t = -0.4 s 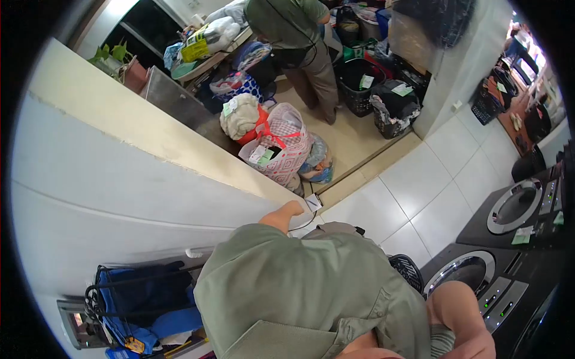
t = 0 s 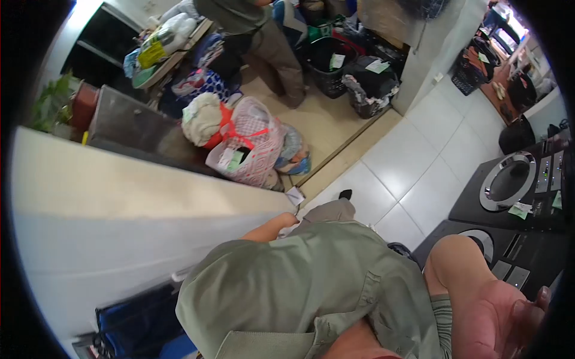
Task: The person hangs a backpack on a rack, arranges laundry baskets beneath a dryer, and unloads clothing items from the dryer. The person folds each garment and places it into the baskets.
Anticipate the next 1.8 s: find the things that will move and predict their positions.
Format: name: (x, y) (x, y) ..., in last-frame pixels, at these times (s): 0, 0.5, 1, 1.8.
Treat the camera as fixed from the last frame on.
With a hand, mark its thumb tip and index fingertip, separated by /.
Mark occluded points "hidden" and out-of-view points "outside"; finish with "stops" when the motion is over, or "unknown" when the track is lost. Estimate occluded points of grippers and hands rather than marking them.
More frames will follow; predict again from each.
left hand: (297, 225)/(295, 224) (312, 143)/(310, 145) (299, 60)/(299, 61) (275, 49)/(276, 51)

